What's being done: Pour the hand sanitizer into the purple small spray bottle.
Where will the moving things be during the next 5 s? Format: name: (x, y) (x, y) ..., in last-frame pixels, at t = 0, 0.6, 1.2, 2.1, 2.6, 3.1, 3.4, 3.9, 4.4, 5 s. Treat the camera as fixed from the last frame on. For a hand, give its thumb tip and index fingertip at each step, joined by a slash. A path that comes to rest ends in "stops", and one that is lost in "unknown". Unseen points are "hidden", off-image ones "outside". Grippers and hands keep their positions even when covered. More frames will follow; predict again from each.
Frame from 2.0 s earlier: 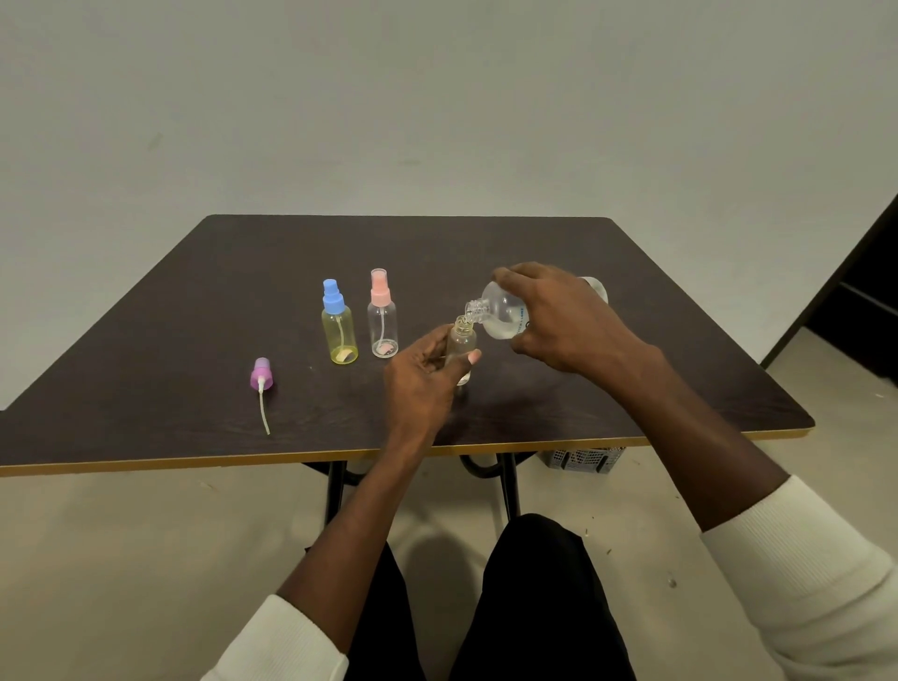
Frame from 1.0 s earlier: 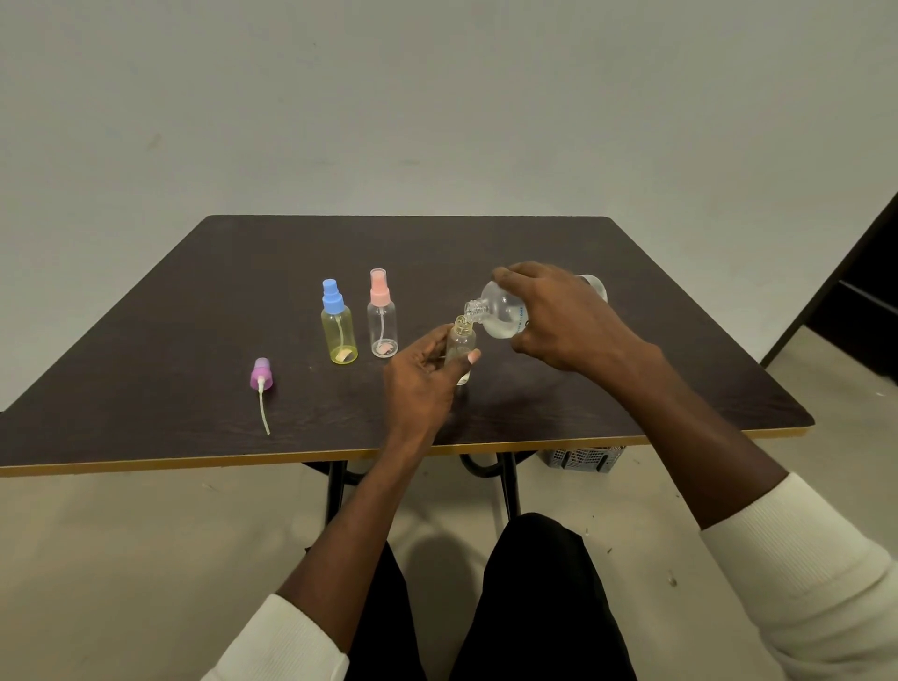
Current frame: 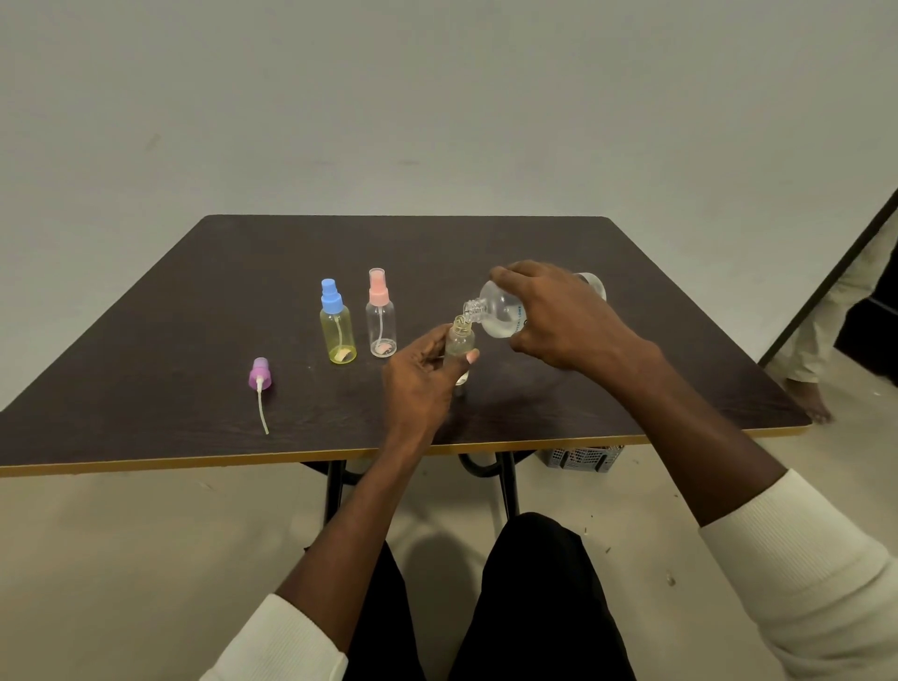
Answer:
large clear sanitizer bottle with blue label: (529, 305) (528, 304) (528, 304) (529, 304) (526, 306) (513, 315) (514, 301) (507, 301) stops
right hand: (510, 336)/(494, 269) (510, 334)/(494, 268) (509, 335)/(494, 268) (510, 334)/(495, 267) (508, 338)/(493, 269) (497, 343)/(495, 275) (492, 318)/(501, 273) (487, 295)/(512, 266) (484, 303)/(511, 272) (571, 333)/(572, 320)

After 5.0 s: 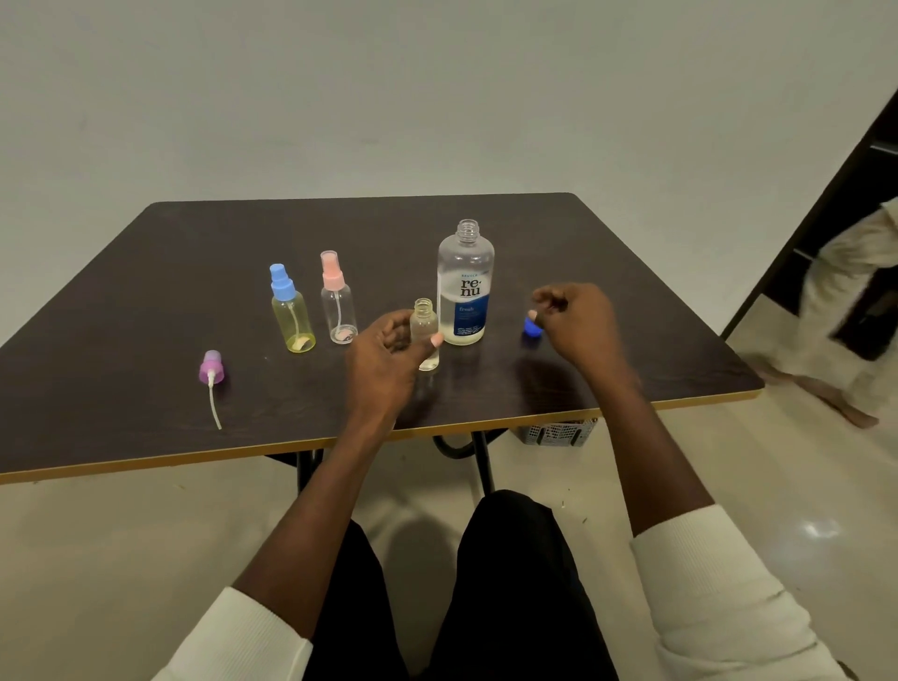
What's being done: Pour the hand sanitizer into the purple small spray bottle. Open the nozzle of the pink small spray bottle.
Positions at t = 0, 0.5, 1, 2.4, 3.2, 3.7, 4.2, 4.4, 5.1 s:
small yellowish clear bottle: (425, 334) (425, 338) (329, 332) (117, 320) stops
small pinkish clear bottle: (340, 316) (340, 316) (340, 316) (340, 316) (340, 316) (340, 319) (381, 336) (383, 344) (382, 351)
pink spray nozzle with tube: (331, 272) (331, 272) (331, 272) (331, 272) (331, 272) (333, 275) (376, 289) (374, 295) (364, 298)
left hand: (440, 335)/(423, 311) (440, 341)/(424, 316) (346, 332)/(322, 308) (137, 320)/(102, 308) (308, 297)/(295, 289) (324, 311)/(316, 294) (368, 308)/(364, 281) (376, 302)/(383, 279) (385, 304)/(369, 293)
right hand: (534, 311)/(534, 298) (461, 339)/(458, 329) (371, 351)/(360, 339) (219, 330)/(205, 316) (352, 311)/(365, 279) (333, 314)/(337, 299) (378, 338)/(370, 307) (380, 346)/(372, 321) (368, 361)/(379, 333)

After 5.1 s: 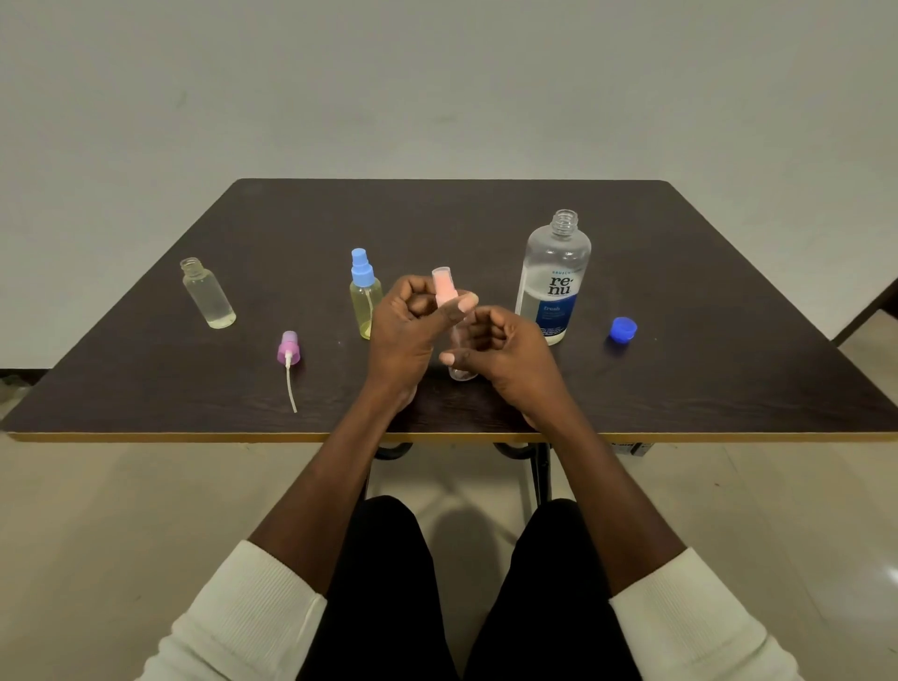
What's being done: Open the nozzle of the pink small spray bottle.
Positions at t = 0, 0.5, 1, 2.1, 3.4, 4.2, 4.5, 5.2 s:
small pinkish clear bottle: (460, 347) (463, 344) (463, 345) (463, 344) (426, 319) stops
pink spray nozzle with tube: (446, 289) (453, 285) (451, 283) (448, 271) (319, 319) (320, 317) (314, 328) (314, 328)
left hand: (467, 297)/(450, 283) (463, 292)/(455, 277) (465, 290)/(460, 280) (450, 284)/(438, 268) (333, 307)/(320, 320) (327, 300)/(316, 308) (316, 289)/(319, 295) (399, 301)/(390, 288)
right hand: (443, 356)/(457, 327) (445, 353)/(461, 326) (445, 353)/(460, 327) (447, 356)/(463, 329) (409, 321)/(427, 311) (410, 325)/(428, 311) (410, 329)/(428, 309) (421, 328)/(435, 301)

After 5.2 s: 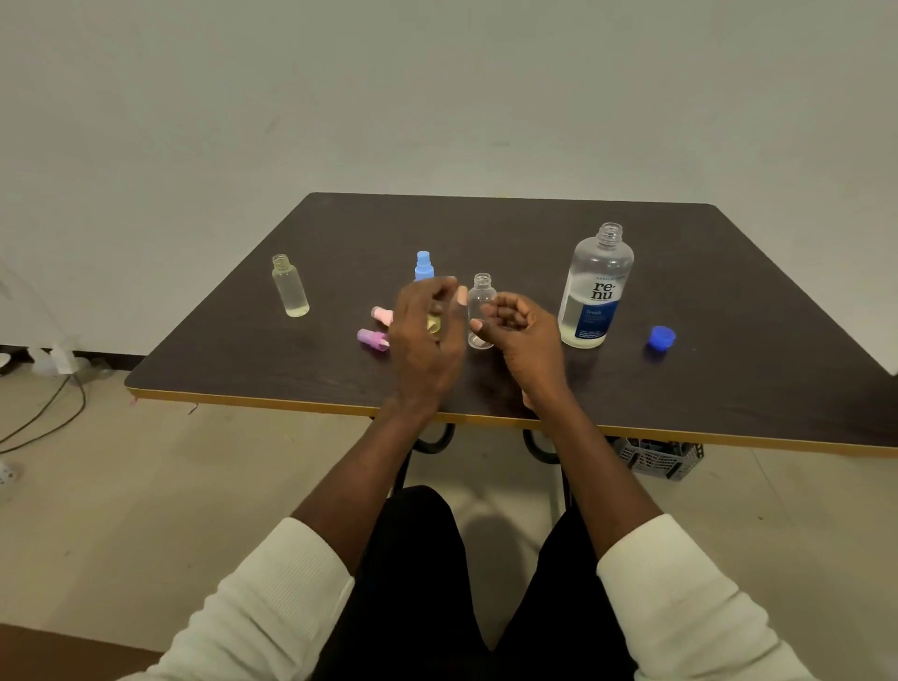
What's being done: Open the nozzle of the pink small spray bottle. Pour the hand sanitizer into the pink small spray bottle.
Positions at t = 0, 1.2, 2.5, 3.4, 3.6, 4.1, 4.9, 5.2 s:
purple spray nozzle with tube: (373, 340) (373, 340) (358, 300) (351, 298) stops
small pinkish clear bottle: (481, 312) (527, 322) (480, 314) (481, 313) (480, 314) (495, 311) (533, 309) (527, 309)
left hand: (459, 296)/(451, 284) (456, 293)/(445, 288) (362, 292)/(357, 295) (353, 287)/(341, 282) (354, 285)/(342, 272) (458, 304)/(449, 293) (550, 310)/(530, 288) (544, 311)/(525, 290)
right hand: (473, 323)/(487, 300) (521, 335)/(534, 319) (474, 325)/(489, 308) (474, 325)/(490, 307) (474, 327)/(489, 307) (491, 324)/(505, 295) (581, 294)/(625, 275) (569, 280)/(614, 259)

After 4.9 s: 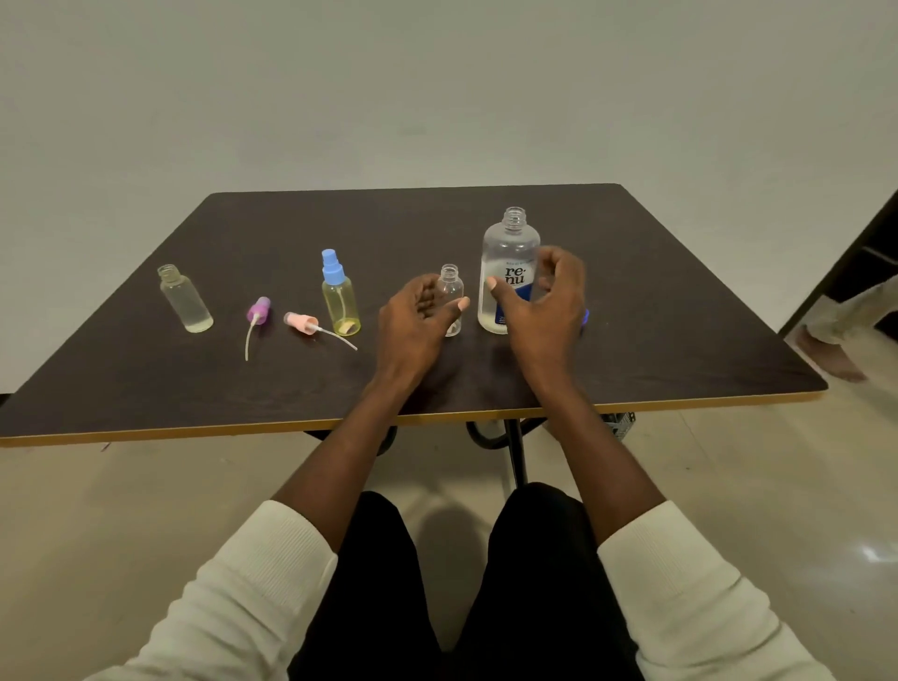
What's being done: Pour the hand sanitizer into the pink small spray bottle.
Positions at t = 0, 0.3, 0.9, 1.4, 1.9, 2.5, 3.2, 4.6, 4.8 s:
large clear sanitizer bottle with blue label: (508, 274) (509, 274) (508, 272) (511, 272) (512, 268) (519, 262) (517, 260) stops
left hand: (466, 300)/(445, 280) (461, 301)/(440, 281) (459, 302)/(437, 279) (464, 298)/(446, 269) (461, 297)/(437, 262) (461, 300)/(448, 268) stops
right hand: (493, 281)/(533, 259) (479, 268)/(521, 243) (480, 273)/(506, 240) (485, 294)/(500, 234) (488, 296)/(498, 231) (500, 293)/(495, 231) (503, 291)/(492, 230) stops

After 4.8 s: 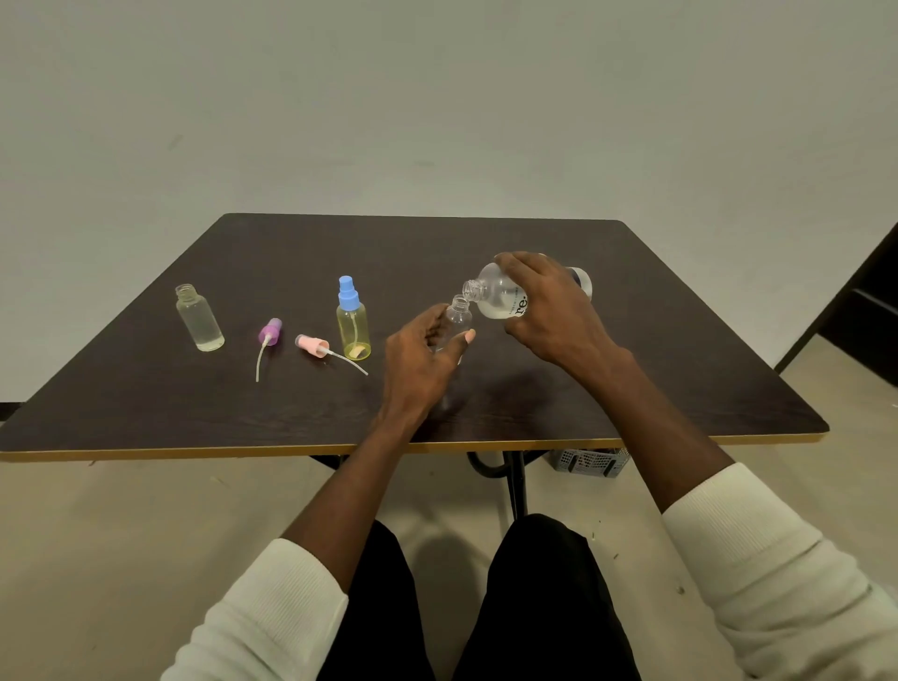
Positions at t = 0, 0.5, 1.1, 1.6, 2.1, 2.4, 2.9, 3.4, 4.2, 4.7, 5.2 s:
left hand: (473, 329)/(463, 303) (472, 330)/(461, 305) (472, 331)/(456, 305) (471, 330)/(456, 306) (471, 331)/(451, 306) (471, 332)/(455, 302) (471, 333)/(452, 303) stops

